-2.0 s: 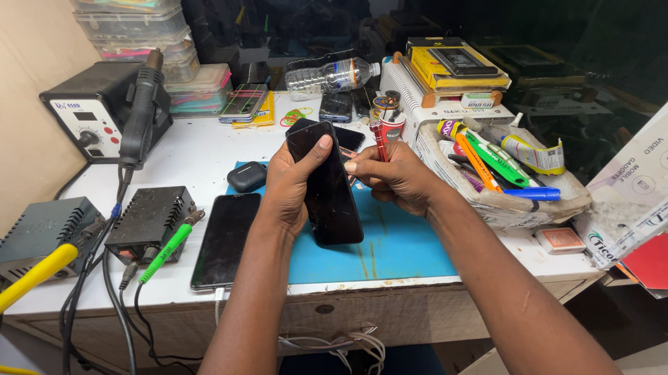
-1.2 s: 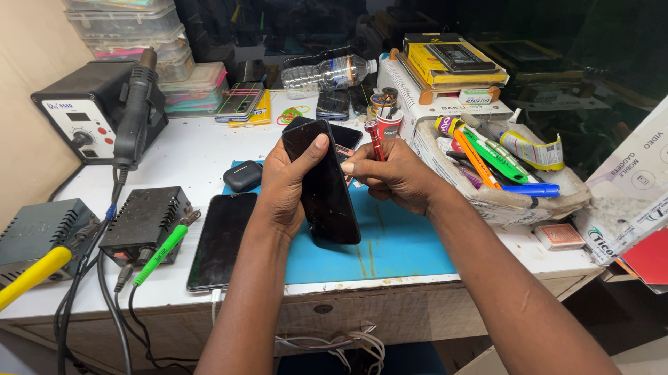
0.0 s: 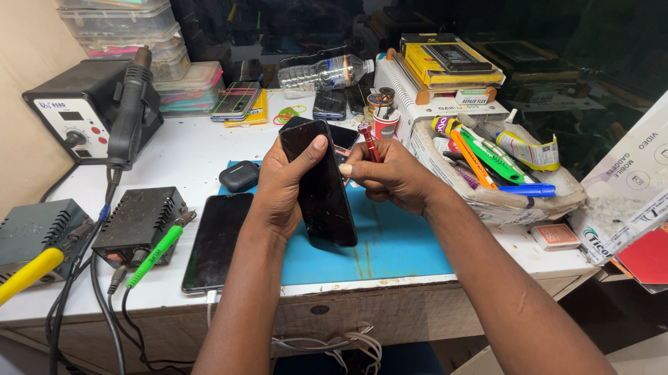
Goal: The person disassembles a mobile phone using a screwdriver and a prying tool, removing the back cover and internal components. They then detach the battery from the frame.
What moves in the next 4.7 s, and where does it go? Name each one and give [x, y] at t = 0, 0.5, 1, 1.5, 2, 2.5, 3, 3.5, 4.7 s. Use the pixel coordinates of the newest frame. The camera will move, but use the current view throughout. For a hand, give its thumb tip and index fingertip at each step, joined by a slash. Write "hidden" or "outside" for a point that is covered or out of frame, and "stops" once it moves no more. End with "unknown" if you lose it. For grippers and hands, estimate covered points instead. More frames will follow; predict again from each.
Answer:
red precision screwdriver: [373, 150] [370, 150] [369, 150] [369, 149] [367, 150] [366, 151] [366, 152] [367, 151] [396, 132]
left hand: [321, 139]/[318, 135] [322, 139]/[317, 135] [322, 138]/[317, 133] [322, 137]/[317, 131] [320, 138]/[317, 134] [321, 139]/[316, 134] [322, 140]/[319, 136] [325, 139]/[320, 133] [287, 121]/[305, 139]
right hand: [346, 170]/[355, 174] [345, 168]/[362, 172] [345, 169]/[360, 173] [344, 169]/[359, 172] [345, 170]/[360, 173] [345, 172]/[358, 174] [345, 172]/[358, 175] [347, 171]/[361, 172] [406, 105]/[377, 123]

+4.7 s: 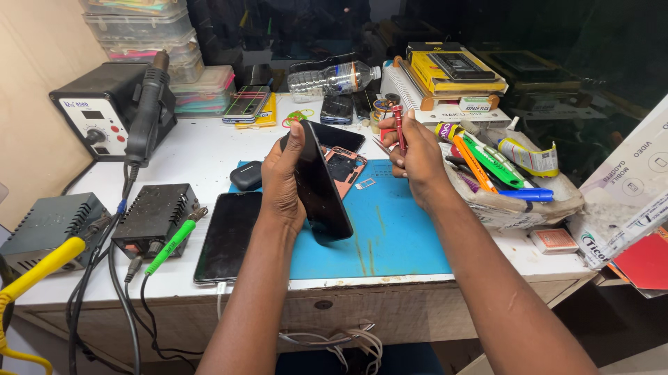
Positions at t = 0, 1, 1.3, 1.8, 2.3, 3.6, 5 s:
black smartphone with exposed internals: [317, 183] [331, 184] [330, 189] [327, 190] [330, 191] [324, 164] [336, 170]
red precision screwdriver: [401, 135] [393, 130] [374, 152] [386, 140] [369, 154] [398, 139] [396, 129]
left hand: [296, 122]/[313, 140] [331, 145]/[328, 142] [328, 145]/[325, 143] [321, 147]/[321, 147] [321, 148]/[321, 147] [313, 98]/[363, 109] [305, 117]/[337, 115]
right hand: [411, 110]/[382, 126] [383, 124]/[384, 139] [339, 186]/[366, 153] [349, 174]/[377, 142] [350, 200]/[355, 146] [363, 145]/[369, 139] [369, 129]/[390, 144]

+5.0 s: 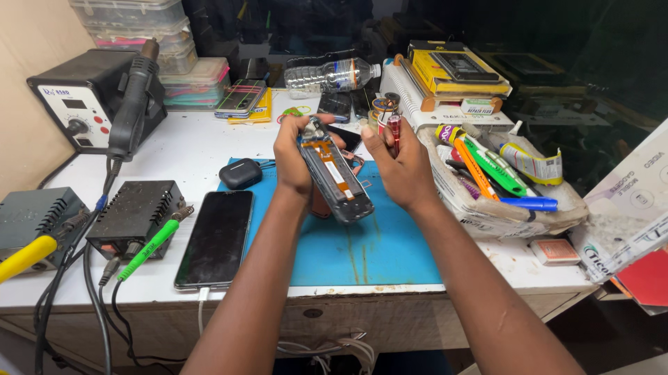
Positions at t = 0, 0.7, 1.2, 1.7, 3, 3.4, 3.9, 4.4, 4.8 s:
black smartphone with exposed internals: [332, 173] [325, 243] [313, 242] [320, 235] [321, 226] [324, 229] stops
red precision screwdriver: [396, 132] [388, 122] [370, 122] [376, 162] [364, 174] [364, 171] [366, 174] stops
left hand: [300, 116]/[334, 116] [295, 243]/[261, 238] [285, 282]/[248, 254] [370, 256]/[345, 218] [368, 249]/[346, 213] [370, 250]/[347, 216] [369, 223]/[337, 182] outside outside
right hand: [367, 132]/[388, 147] [392, 125]/[383, 140] [364, 127]/[369, 119] [373, 162]/[391, 136] [354, 190]/[369, 149] [358, 188]/[367, 148] [367, 189]/[368, 147] stops

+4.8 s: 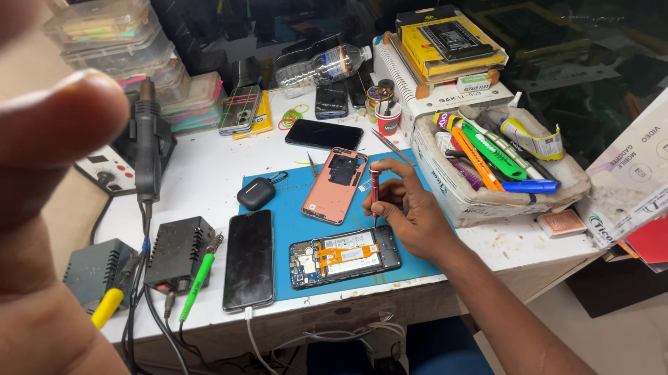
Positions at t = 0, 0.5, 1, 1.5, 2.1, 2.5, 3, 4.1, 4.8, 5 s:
red precision screwdriver: [375, 194] [377, 193] [370, 194] [371, 193] [369, 193] [368, 192] [373, 193] [388, 183] [378, 195] [378, 194]
left hand: [139, 145]/[67, 59] [220, 193]/[221, 128] [340, 236]/[335, 221] [329, 237]/[333, 219] [330, 237]/[334, 220] [347, 240]/[339, 226] [363, 229]/[361, 227] [320, 195]/[319, 190] [316, 190]/[312, 191] [316, 188]/[312, 191]
right hand: [375, 205]/[375, 168] [365, 211]/[378, 167] [362, 212]/[370, 168] [367, 204]/[373, 167] [374, 195]/[372, 164] [372, 195]/[371, 160] [364, 209]/[376, 168] [384, 186]/[394, 154] [370, 205]/[379, 171] [378, 201]/[376, 171]

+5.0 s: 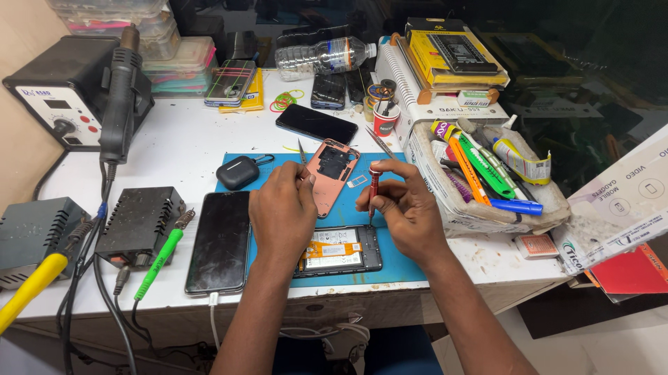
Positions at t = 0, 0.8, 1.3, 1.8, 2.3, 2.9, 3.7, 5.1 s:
red precision screwdriver: [373, 193] [374, 191] [375, 193] [375, 188] [378, 191] [381, 183] [404, 175] [370, 204]
left hand: [308, 179]/[304, 182] [316, 178]/[308, 187] [315, 179]/[311, 188] [319, 180]/[313, 187] [327, 191]/[323, 192] [374, 224]/[366, 223] [342, 200]/[347, 201] [322, 191]/[318, 192]
right hand: [371, 200]/[374, 169] [369, 194]/[378, 166] [380, 187]/[377, 167] [370, 191]/[380, 163] [385, 182]/[384, 161] [369, 191]/[386, 159] [396, 176]/[424, 145] [362, 223]/[375, 176]

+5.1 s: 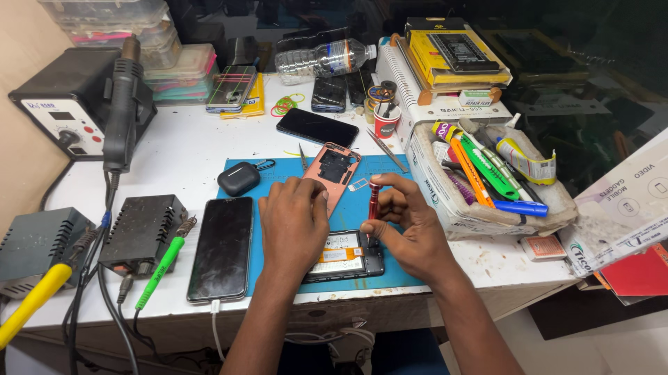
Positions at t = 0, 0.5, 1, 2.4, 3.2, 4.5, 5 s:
black smartphone with exposed internals: [329, 257] [329, 257] [327, 256] [331, 241] [333, 241] [328, 246] [328, 246]
red precision screwdriver: [373, 209] [374, 211] [375, 208] [383, 195] [380, 195] [403, 193] [411, 190]
left hand: [324, 197]/[320, 197] [330, 198]/[326, 192] [356, 282]/[316, 223] [365, 259]/[315, 218] [366, 258]/[317, 219] [370, 240]/[365, 222] [308, 195]/[306, 188]
right hand: [365, 228]/[377, 181] [361, 228]/[377, 186] [364, 225]/[378, 182] [375, 208]/[391, 172] [367, 212]/[385, 170] [394, 197]/[424, 167] [403, 195]/[430, 164]

